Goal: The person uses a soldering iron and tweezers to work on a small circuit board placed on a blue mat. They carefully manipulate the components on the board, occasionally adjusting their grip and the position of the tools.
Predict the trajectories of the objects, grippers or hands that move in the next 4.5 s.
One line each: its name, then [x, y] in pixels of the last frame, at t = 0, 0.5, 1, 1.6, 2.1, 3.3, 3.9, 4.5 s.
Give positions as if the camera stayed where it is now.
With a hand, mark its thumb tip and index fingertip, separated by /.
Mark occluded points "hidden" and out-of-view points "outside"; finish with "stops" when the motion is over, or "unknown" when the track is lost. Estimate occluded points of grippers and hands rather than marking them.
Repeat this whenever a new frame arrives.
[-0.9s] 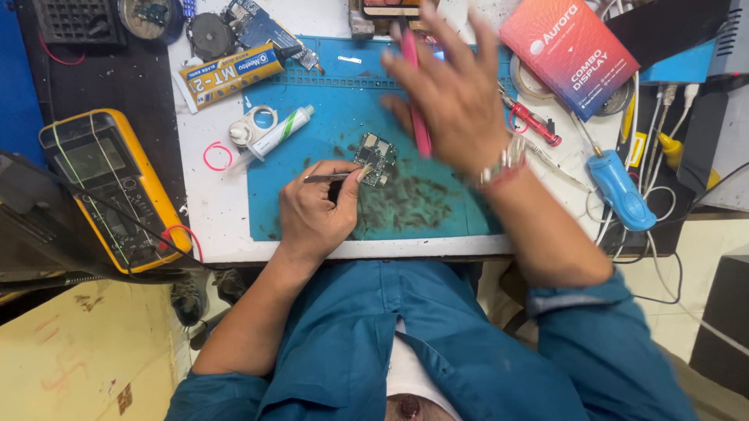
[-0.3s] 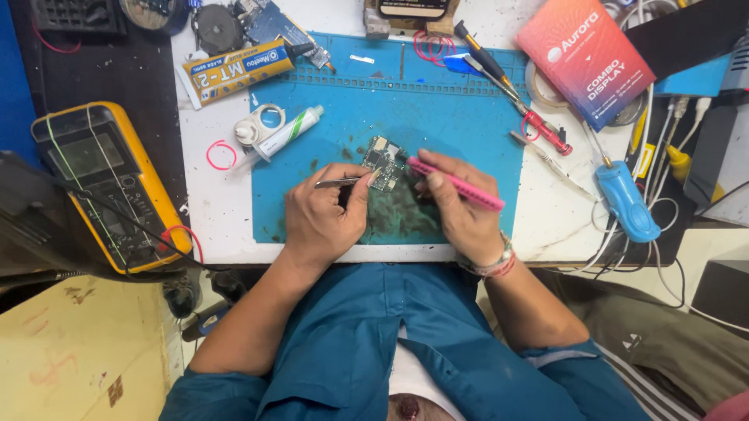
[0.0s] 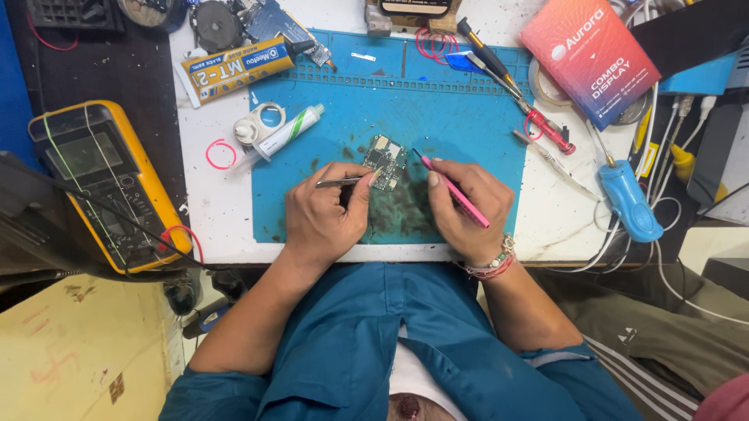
pink-handled precision tool: [456, 194] [444, 202] [443, 203] [444, 202] [444, 202] [492, 137] [484, 107] [484, 107]
perforated metal tweezers: [341, 181] [339, 181] [339, 181] [339, 181] [339, 181] [340, 183] [312, 154] [311, 79]
small circuit board: [385, 163] [384, 161] [384, 159] [383, 159] [383, 160] [384, 165] [398, 195] [398, 195]
flat metal scraper tool: [556, 164] [556, 164] [556, 164] [556, 164] [556, 164] [556, 164] [550, 162] [447, 221]
white and green tube: [287, 132] [287, 132] [287, 132] [287, 132] [287, 132] [287, 132] [287, 132] [309, 135]
left hand: [370, 176]/[365, 176] [370, 176]/[364, 175] [371, 175]/[365, 174] [370, 175]/[365, 174] [370, 174]/[364, 174] [371, 178]/[364, 178] [325, 169]/[293, 172] [353, 167]/[322, 124]
right hand: [433, 173]/[436, 163] [410, 180]/[410, 167] [406, 183]/[407, 176] [406, 182]/[408, 176] [405, 183]/[406, 177] [452, 160]/[457, 159] [554, 174]/[564, 172] [463, 236]/[461, 213]

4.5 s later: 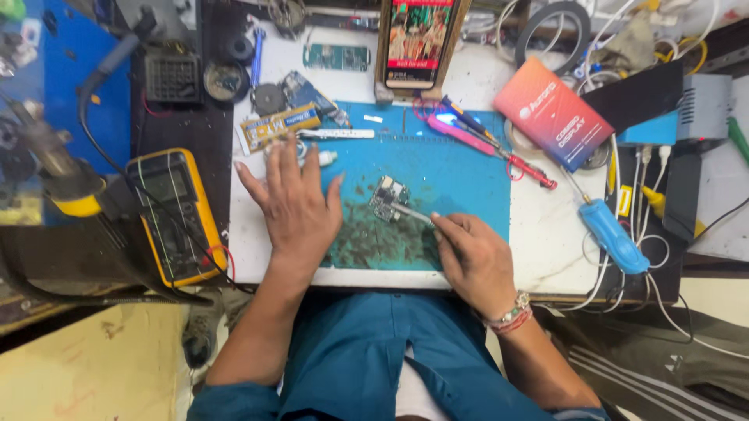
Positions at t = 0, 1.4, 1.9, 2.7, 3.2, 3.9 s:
small circuit board: [389, 199] [367, 187] stops
flat metal scraper tool: [424, 219] [403, 199] [385, 199] [472, 166] stops
white and green tube: [309, 159] [278, 147] stops
left hand: [345, 182]/[320, 146] [377, 213]/[369, 166] stops
right hand: [440, 235]/[436, 215] [433, 220]/[407, 199] [425, 222]/[399, 198] [411, 165]/[408, 143] [378, 97]/[386, 61] [374, 91]/[380, 52]

